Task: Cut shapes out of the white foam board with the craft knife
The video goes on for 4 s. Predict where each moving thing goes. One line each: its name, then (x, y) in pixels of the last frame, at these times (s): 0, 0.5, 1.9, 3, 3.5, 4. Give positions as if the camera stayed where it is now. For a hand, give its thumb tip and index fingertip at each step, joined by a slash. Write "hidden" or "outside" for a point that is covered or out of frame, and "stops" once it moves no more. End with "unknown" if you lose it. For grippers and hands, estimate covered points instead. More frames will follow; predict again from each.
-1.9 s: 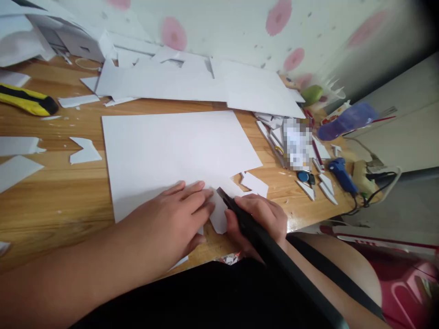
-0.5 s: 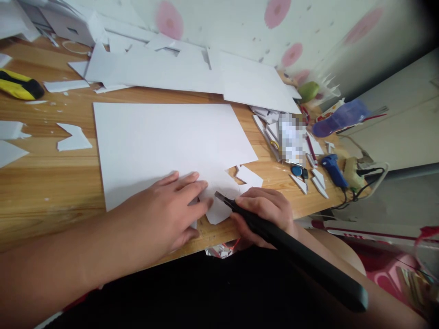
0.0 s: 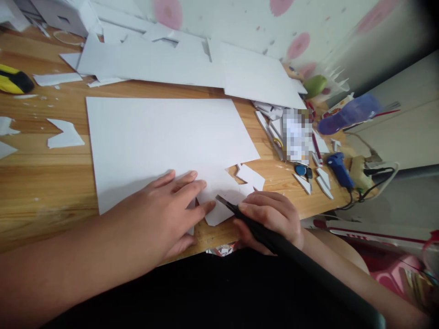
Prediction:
black craft knife: (300, 262) (310, 257) (296, 252) (284, 271) (300, 236) (299, 226)
large white foam board with notched edge: (170, 154) (170, 154) (186, 153) stops
left hand: (196, 232)/(212, 206) (196, 233)/(212, 206) (171, 219)/(202, 204) (172, 218)/(197, 206) (176, 217)/(199, 205) (181, 220)/(201, 205)
right hand: (237, 217)/(238, 216) (244, 219)/(243, 219) (217, 206)/(225, 199) (218, 218)/(218, 217) (228, 220)/(229, 213) (232, 223)/(230, 216)

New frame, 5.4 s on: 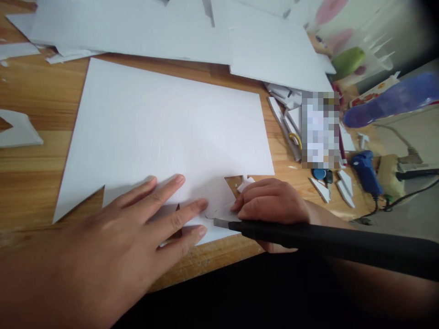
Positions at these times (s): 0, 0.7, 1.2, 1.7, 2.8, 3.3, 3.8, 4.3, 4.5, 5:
black craft knife: (336, 241) (337, 221) (346, 222) (328, 228) (351, 243) (347, 228) (342, 208) (320, 189) (325, 185) (293, 155)
right hand: (246, 253)/(246, 232) (264, 233)/(261, 224) (255, 233)/(247, 226) (240, 247)/(235, 225) (243, 238)/(253, 232) (239, 231)/(254, 232) (232, 228)/(253, 227) (239, 216)/(255, 214) (237, 225)/(253, 216) (237, 224)/(247, 208)

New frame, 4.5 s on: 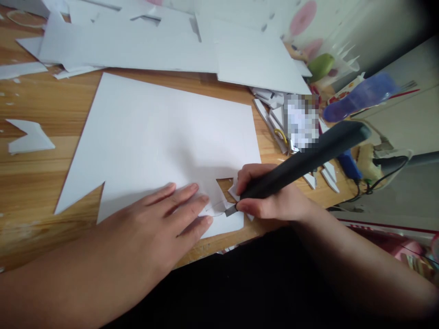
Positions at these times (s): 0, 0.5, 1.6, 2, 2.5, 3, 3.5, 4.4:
black craft knife: (299, 164) (272, 142) (408, 197) (388, 209) (313, 225) (303, 251) (291, 261) (280, 309)
left hand: (192, 240)/(210, 220) (187, 250)/(210, 226) (185, 205)/(186, 187) (177, 215)/(188, 190) (177, 217)/(190, 192) (181, 222)/(186, 199) (181, 222)/(186, 201) (180, 207)/(189, 195)
right hand: (231, 207)/(245, 199) (231, 206)/(240, 192) (300, 187)/(304, 176) (267, 194)/(275, 183) (227, 199)/(236, 200) (209, 198)/(219, 194) (202, 202)/(216, 197) (219, 232)/(217, 231)

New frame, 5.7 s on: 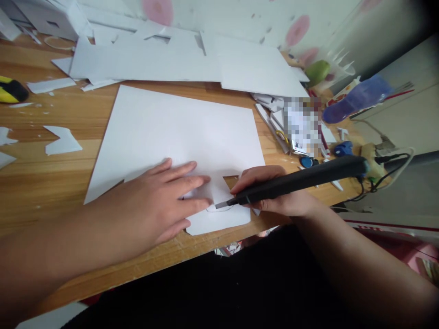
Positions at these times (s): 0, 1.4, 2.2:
black craft knife: (294, 182) (301, 175) (331, 152)
right hand: (243, 210)/(233, 198) (244, 206)/(235, 197) (280, 178)/(274, 166)

